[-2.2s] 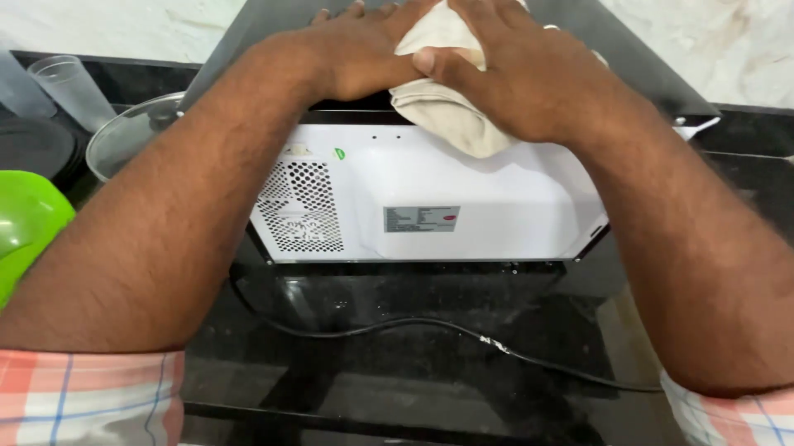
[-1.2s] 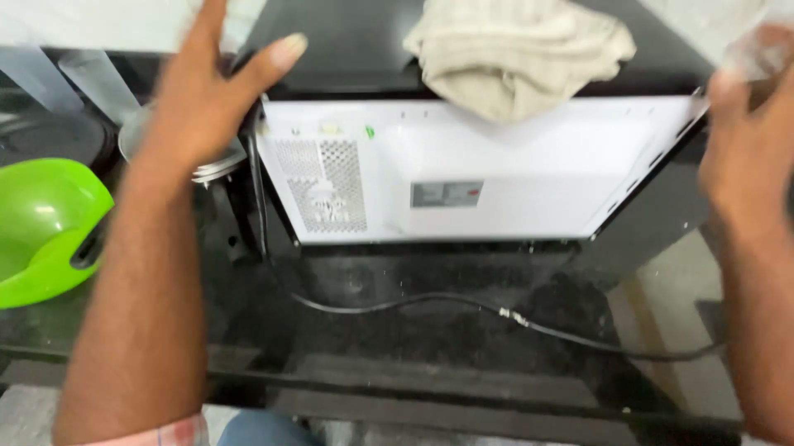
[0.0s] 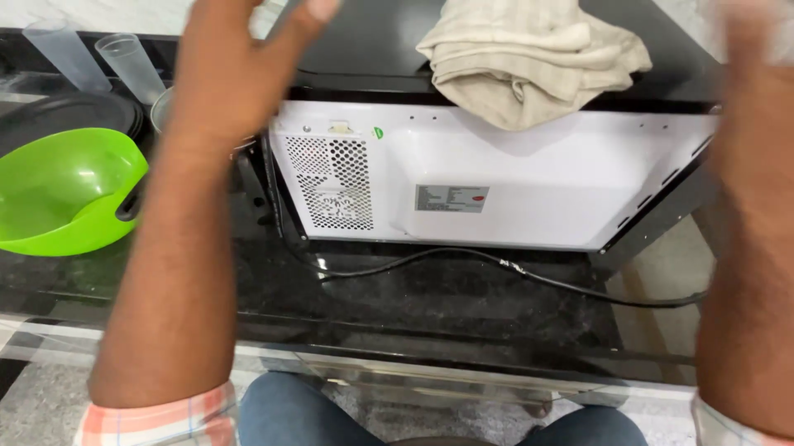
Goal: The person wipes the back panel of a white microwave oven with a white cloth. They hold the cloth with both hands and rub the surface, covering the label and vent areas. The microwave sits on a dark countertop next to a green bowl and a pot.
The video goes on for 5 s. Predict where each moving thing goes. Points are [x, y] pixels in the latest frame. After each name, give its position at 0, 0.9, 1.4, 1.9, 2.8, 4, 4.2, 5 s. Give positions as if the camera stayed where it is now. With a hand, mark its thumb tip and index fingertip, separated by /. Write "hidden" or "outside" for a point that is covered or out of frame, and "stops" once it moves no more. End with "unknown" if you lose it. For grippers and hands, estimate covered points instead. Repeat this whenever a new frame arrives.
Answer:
white cloth: [527, 59] [547, 68] [572, 158] [563, 167] [596, 143] [510, 131] [532, 113] [530, 92]
white and black microwave oven: [478, 136] [478, 136] [478, 136] [478, 136] [478, 136] [478, 136] [478, 136] [484, 101]
left hand: [322, 4]/outside [399, 15]/[384, 38] unknown

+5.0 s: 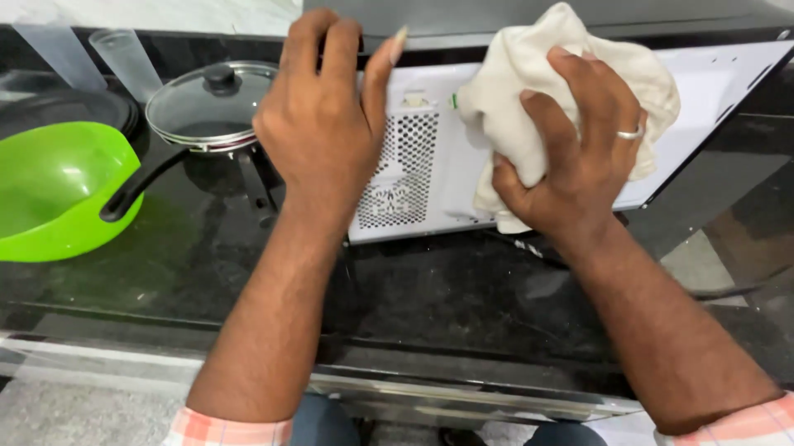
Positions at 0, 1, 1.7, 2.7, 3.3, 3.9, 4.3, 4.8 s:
white cloth: [558, 102] [681, 162] [640, 108] [576, 115] [591, 112] [706, 98] [739, 109] [748, 111]
white and black microwave oven: [521, 105] [530, 121] [528, 99] stops
left hand: [391, 47]/[349, 30] [332, 47]/[306, 51] [336, 79]/[243, 48] [458, 140]/[448, 69] [477, 164]/[455, 69] [489, 178]/[481, 87] [494, 179]/[467, 76] [487, 172]/[453, 77]
right hand: [510, 149]/[531, 104] [749, 101]/[720, 102] [619, 128]/[654, 76] [516, 162]/[518, 112] [533, 159]/[546, 103] [669, 123]/[743, 63] [702, 122]/outside [707, 121]/outside

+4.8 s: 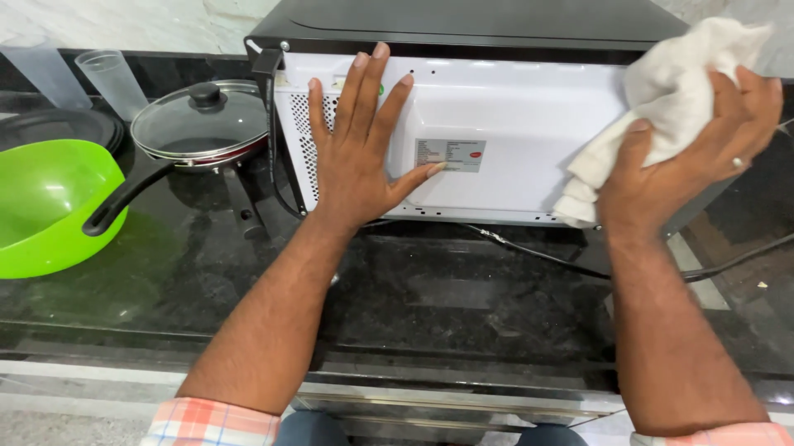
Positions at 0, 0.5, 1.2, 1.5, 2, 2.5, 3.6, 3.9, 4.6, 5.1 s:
white cloth: [664, 109] [608, 117] [604, 114] [592, 117] [558, 131] [519, 140] [471, 161] [492, 161] [441, 146] [442, 145]
left hand: [445, 169]/[407, 80] [444, 178]/[429, 93] [426, 177]/[409, 93] [435, 159]/[416, 94] [425, 149]/[408, 95] [422, 145]/[404, 92] [383, 121]/[376, 86] [363, 111]/[369, 76] [336, 107]/[323, 65] [335, 102]/[314, 68]
right hand: [631, 119]/[712, 75] [584, 134]/[627, 91] [583, 137]/[610, 86] [574, 150]/[592, 99] [523, 154]/[542, 105] [480, 174]/[488, 117] [433, 210]/[416, 164] [447, 199]/[447, 147] [384, 196]/[363, 145] [402, 195]/[384, 139]

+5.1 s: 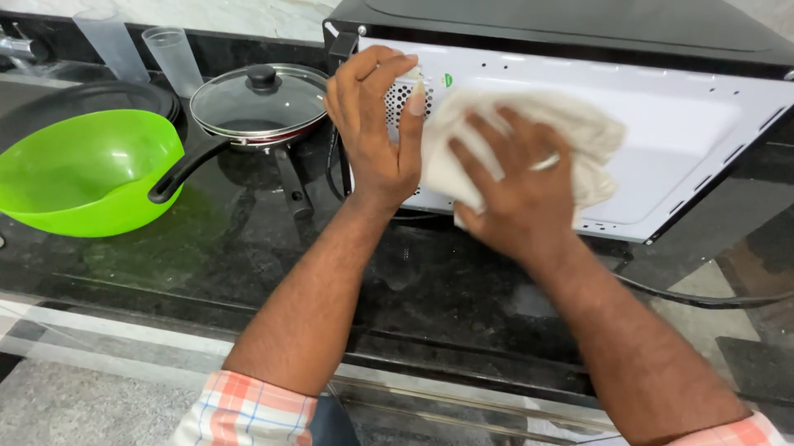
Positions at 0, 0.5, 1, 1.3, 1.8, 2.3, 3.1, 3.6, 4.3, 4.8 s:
white cloth: [515, 149] [519, 154] [545, 156] [573, 178] [626, 155] [686, 140] [611, 160] [610, 169] [696, 164] [572, 156]
left hand: [419, 97]/[404, 61] [439, 109]/[434, 85] [438, 112]/[432, 97] [460, 139]/[443, 113] [452, 121]/[444, 105] [443, 115]/[439, 103] [446, 113]/[440, 110] [448, 115]/[441, 114] [452, 116]/[448, 115] [506, 155]/[505, 123]
right hand: [464, 197]/[457, 138] [472, 200]/[456, 146] [496, 206]/[495, 147] [525, 211]/[529, 159] [578, 180]/[615, 123] [648, 159]/[705, 103] [543, 187]/[588, 137] [553, 189]/[588, 145] [680, 160]/[778, 137] [515, 187]/[545, 121]

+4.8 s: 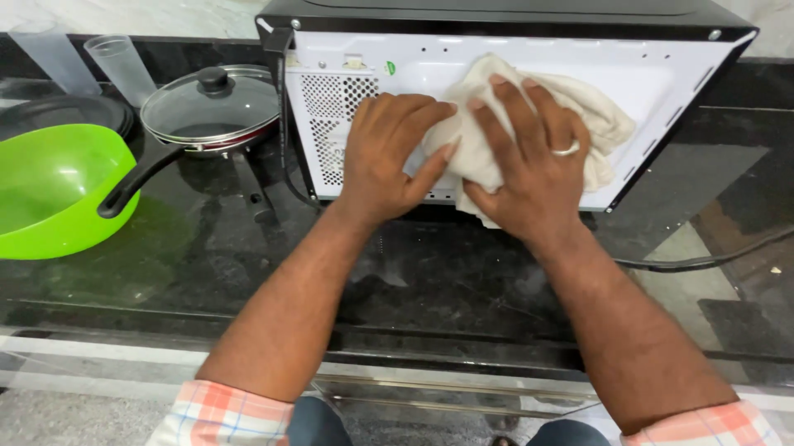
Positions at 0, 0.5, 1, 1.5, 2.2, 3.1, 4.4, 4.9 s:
white cloth: [521, 134] [531, 122] [492, 136] [506, 142] [505, 135] [491, 109] [369, 97] [375, 111]
left hand: [451, 139]/[446, 107] [503, 193]/[478, 132] [471, 165]/[457, 115] [478, 162]/[435, 106] [436, 111]/[446, 93] [461, 164]/[406, 64] [390, 141]/[392, 78] [398, 132]/[384, 79]
right hand: [472, 170]/[489, 101] [479, 154]/[590, 94] [525, 164]/[644, 75] [531, 150]/[581, 111] [563, 47]/[561, 5] [456, 150]/[501, 94] [517, 135]/[546, 98] [520, 137]/[548, 103]

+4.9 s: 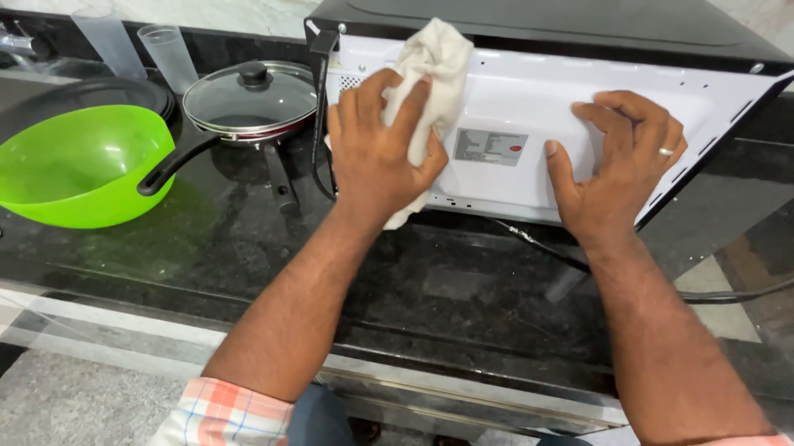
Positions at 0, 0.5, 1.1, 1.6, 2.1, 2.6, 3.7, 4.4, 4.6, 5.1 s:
white cloth: [412, 111] [403, 162] [397, 124] [415, 129] [415, 146] [420, 163] [457, 214] [426, 168] [428, 151] [496, 156]
left hand: [432, 134]/[424, 82] [414, 164]/[396, 121] [407, 127]/[404, 89] [432, 148]/[442, 111] [426, 146]/[429, 111] [429, 154]/[431, 119] [482, 244]/[510, 247] [428, 141]/[408, 123] [431, 135]/[399, 109] [460, 171]/[433, 118]
right hand: [550, 148]/[581, 117] [546, 146]/[574, 115] [546, 140]/[579, 115] [551, 141]/[578, 117] [554, 138]/[579, 115] [558, 144]/[582, 119] [551, 150]/[571, 128] [466, 212]/[482, 173] [432, 239]/[427, 186] [555, 156]/[532, 156]

